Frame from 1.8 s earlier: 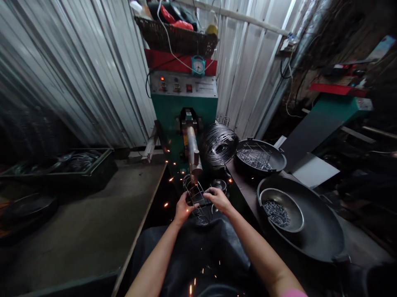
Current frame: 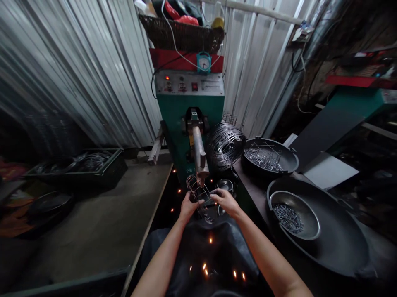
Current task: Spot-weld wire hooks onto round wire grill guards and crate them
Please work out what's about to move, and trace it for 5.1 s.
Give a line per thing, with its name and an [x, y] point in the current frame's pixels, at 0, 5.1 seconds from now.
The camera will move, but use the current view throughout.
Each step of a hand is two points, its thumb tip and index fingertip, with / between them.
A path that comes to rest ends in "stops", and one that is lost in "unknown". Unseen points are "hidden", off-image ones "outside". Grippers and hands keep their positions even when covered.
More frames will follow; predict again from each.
left hand: [204, 201]/[196, 194] outside
right hand: [211, 196]/[210, 196] [228, 222]/[230, 216]

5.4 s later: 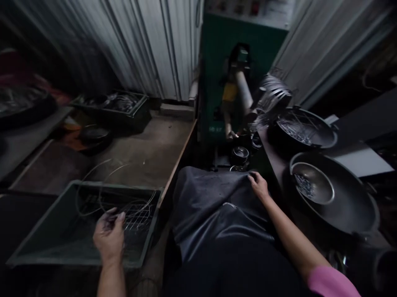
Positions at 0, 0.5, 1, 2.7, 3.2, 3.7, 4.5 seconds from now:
round wire grill guard: [118, 198] [237, 187] [245, 181] hidden hidden hidden [223, 186]
wire ring: hidden hidden hidden [275, 110] [298, 130] [286, 162] [276, 176]
left hand: [123, 213]/[115, 208] [213, 201]/[229, 203] [210, 188]/[212, 180] unknown
right hand: [248, 175]/[248, 173] [275, 172]/[261, 175] [276, 180]/[275, 175] [290, 107]/[285, 107] [343, 127]/[332, 128] [321, 171]/[316, 172] [305, 175]/[303, 176]

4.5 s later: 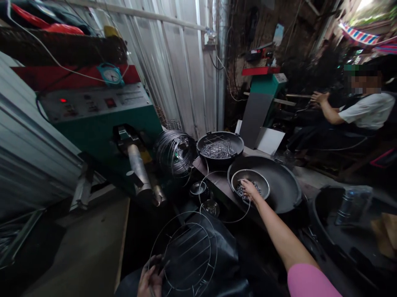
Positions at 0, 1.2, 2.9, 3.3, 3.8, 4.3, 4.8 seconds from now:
round wire grill guard: [184, 256] [185, 251] [187, 233] [175, 234] [165, 234] [172, 226] [176, 224]
wire ring: [225, 196] [250, 182] hidden [175, 231] [165, 231] [172, 220] [175, 219]
left hand: [153, 264]/[154, 260] [154, 263]/[154, 259] [182, 213]/[181, 208] [152, 228]/[151, 229] [141, 238]/[139, 241] [140, 230]/[140, 232] [148, 228]/[147, 229]
right hand: [240, 180]/[240, 181] [257, 178]/[258, 183] [204, 247]/[204, 223] [194, 255]/[193, 236] [187, 245]/[184, 235] [195, 216]/[190, 217] [188, 209]/[189, 212]

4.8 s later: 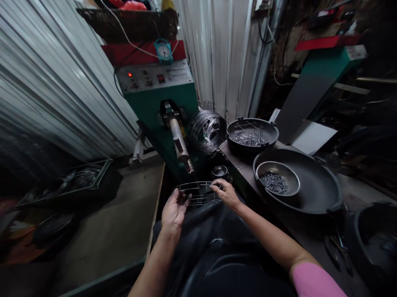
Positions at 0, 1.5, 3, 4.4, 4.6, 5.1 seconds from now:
round wire grill guard: [198, 194] [193, 192] [192, 178] [191, 176] [193, 178] [196, 180]
wire ring: [198, 190] [193, 186] [192, 173] [191, 172] hidden hidden
left hand: [177, 191]/[177, 191] [194, 198]/[190, 188] [189, 183]/[186, 182] [188, 181]/[185, 179] [191, 187]/[189, 180] [210, 191]/[198, 184]
right hand: [210, 185]/[210, 188] [198, 182]/[200, 185] [196, 170]/[200, 174] [197, 169]/[199, 172] [206, 171]/[206, 171] [213, 180]/[213, 181]

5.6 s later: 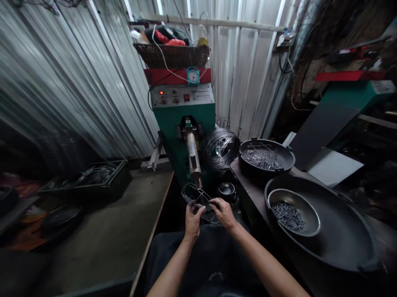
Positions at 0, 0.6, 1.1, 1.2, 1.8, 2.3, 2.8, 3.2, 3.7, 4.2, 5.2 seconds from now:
left hand: [203, 206]/[196, 201] [202, 202]/[196, 197] [201, 200]/[195, 197] [201, 201]/[196, 198] [194, 198]/[191, 198] [190, 197]/[190, 198] [214, 218]/[205, 203] [208, 209]/[200, 203] [201, 202]/[195, 198] [193, 197]/[189, 200] [206, 205]/[200, 202]
right hand: [211, 205]/[208, 204] [208, 198]/[206, 199] [210, 201]/[208, 199] [215, 207]/[214, 201] [210, 199]/[207, 199] [207, 195]/[205, 194] [221, 210]/[218, 208] [213, 206]/[210, 204] [205, 195]/[202, 194] [212, 201]/[209, 201] [219, 209]/[217, 208]

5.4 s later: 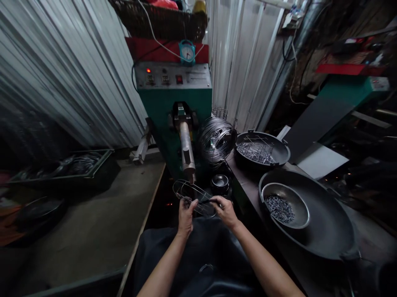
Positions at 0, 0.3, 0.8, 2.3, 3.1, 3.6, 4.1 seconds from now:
left hand: [195, 200]/[190, 200] [187, 192]/[185, 194] [182, 192]/[183, 191] [175, 189]/[183, 193] [205, 207]/[198, 202] [197, 197]/[190, 196] [193, 196]/[187, 196]
right hand: [211, 203]/[208, 202] [200, 192]/[197, 192] [211, 198]/[210, 194] [195, 186]/[197, 190] [213, 200]/[210, 198] [199, 188]/[196, 188] [210, 196]/[209, 192]

